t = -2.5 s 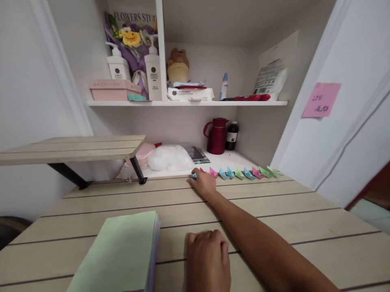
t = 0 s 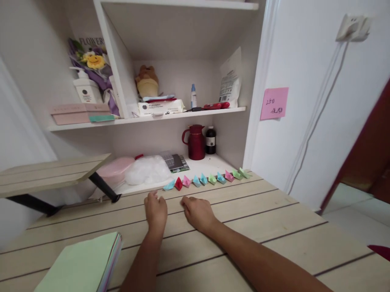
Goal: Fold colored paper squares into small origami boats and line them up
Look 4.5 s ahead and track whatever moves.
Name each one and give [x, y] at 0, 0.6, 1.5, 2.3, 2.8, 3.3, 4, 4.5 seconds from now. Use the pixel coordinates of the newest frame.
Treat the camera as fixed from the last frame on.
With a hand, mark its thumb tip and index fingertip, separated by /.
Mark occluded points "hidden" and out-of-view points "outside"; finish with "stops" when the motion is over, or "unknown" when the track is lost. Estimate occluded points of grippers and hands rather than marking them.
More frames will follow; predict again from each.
light green paper square: [82, 264] [82, 264] [82, 264] [82, 264] [82, 264] [82, 264] [82, 264] [53, 279]
left hand: [159, 198]/[158, 193] [165, 193]/[166, 194] [162, 192]/[165, 186] [165, 188]/[161, 184] unknown
right hand: [188, 208]/[183, 206] [188, 205]/[184, 204] [187, 205]/[184, 204] [187, 205]/[183, 204] [187, 205]/[183, 204] [183, 211]/[181, 205] [184, 276]/[179, 246] [183, 273]/[179, 246]

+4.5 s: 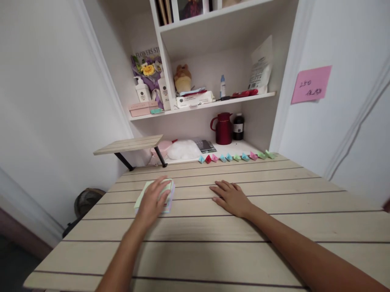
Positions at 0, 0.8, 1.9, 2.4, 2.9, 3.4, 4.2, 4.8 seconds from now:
light green paper square: [146, 193] [158, 188] [208, 197] [221, 204] [221, 221] [217, 208] [216, 206] [217, 201]
left hand: [167, 193]/[172, 183] [166, 200]/[167, 190] [198, 184]/[197, 182] [201, 186]/[206, 193] [211, 201]/[210, 189] [217, 213]/[217, 210] [214, 206]/[209, 197] [215, 209]/[217, 205]
right hand: [214, 199]/[211, 189] [215, 198]/[212, 189] [233, 182]/[229, 167] [228, 196]/[223, 178] [229, 202]/[217, 184] [226, 194]/[220, 182] [226, 207]/[217, 186] [228, 202]/[220, 193]

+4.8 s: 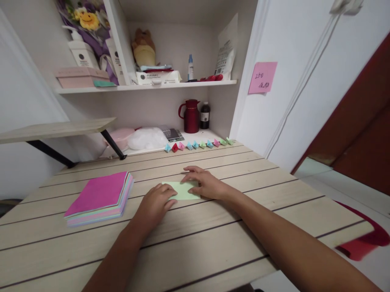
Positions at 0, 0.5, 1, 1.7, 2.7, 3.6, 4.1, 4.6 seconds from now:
left hand: [176, 202]/[179, 197] [175, 195]/[176, 194] [172, 195]/[175, 191] [173, 196]/[179, 195] [177, 195]/[181, 194] [167, 208]/[184, 207] [163, 207]/[183, 204] [165, 206]/[183, 202]
right hand: [190, 192]/[183, 183] [194, 190]/[183, 182] [206, 182]/[189, 170] [192, 183]/[189, 185] [197, 193]/[181, 183] [193, 188]/[193, 189] [182, 189]/[182, 186] [182, 184]/[186, 183]

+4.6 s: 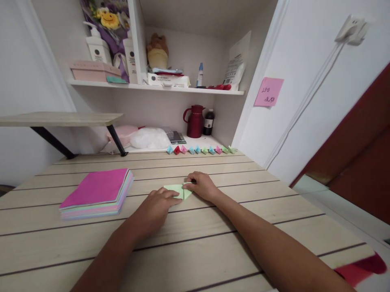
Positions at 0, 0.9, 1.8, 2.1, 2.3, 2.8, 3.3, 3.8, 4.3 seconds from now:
light green paper square: [179, 191] [215, 197] [192, 200] [188, 198] [187, 197] [188, 197] [185, 190] [186, 193] [184, 187]
left hand: [165, 207]/[183, 206] [176, 190]/[180, 193] [181, 206]/[177, 199] [178, 202]/[171, 202] [181, 210]/[172, 199] [182, 209]/[172, 200] [178, 197]/[172, 200] [179, 206]/[183, 200] [179, 212]/[183, 205]
right hand: [183, 187]/[187, 186] [205, 173]/[204, 175] [194, 187]/[188, 180] [203, 216]/[183, 185] [195, 187]/[191, 180] [191, 181]/[196, 187] [197, 210]/[183, 184] [199, 193]/[192, 194] [191, 188]/[190, 182]

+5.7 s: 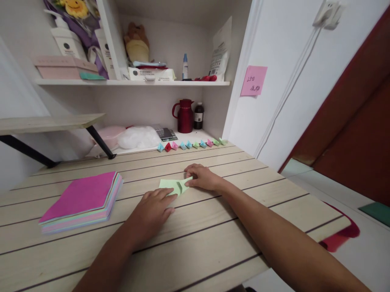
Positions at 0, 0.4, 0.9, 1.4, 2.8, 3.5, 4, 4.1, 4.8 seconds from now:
light green paper square: [176, 186] [177, 179] [177, 179] [166, 179] [185, 201] [180, 191] [181, 190] [181, 190] [173, 182]
left hand: [172, 209]/[178, 199] [164, 197]/[169, 183] [162, 188]/[165, 184] [161, 180]/[167, 182] [171, 194]/[190, 188] [159, 210]/[175, 194] [176, 216]/[175, 191] [175, 212]/[175, 190] [149, 179]/[146, 168]
right hand: [188, 186]/[187, 181] [185, 182]/[189, 181] [187, 170]/[189, 170] [190, 159]/[177, 170] [182, 190]/[175, 161] [190, 178]/[183, 165] [194, 176]/[184, 171] [195, 180]/[183, 173] [184, 180]/[187, 180]

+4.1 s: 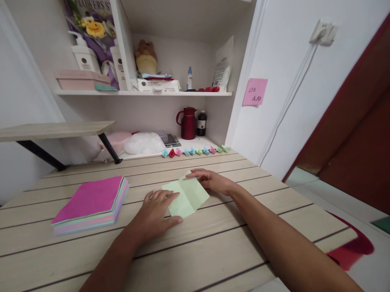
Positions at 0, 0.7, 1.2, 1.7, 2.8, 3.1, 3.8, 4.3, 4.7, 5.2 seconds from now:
light green paper square: [186, 195] [178, 188] [176, 185] [173, 188] [180, 192] [179, 190] [174, 188] [178, 195] stops
left hand: [181, 218]/[180, 196] [156, 184]/[153, 173] [181, 207]/[185, 197] [165, 196]/[171, 196] [175, 201]/[174, 199] [174, 198]/[174, 197] [171, 199]/[174, 197] [175, 217]/[184, 206] stops
right hand: [199, 186]/[188, 179] [188, 186]/[191, 186] [188, 191]/[187, 176] [199, 189]/[182, 175] [185, 186]/[183, 190] [185, 201]/[176, 184] [183, 192]/[182, 192] [187, 197]/[186, 193] [197, 199]/[191, 198] [187, 192]/[191, 191]

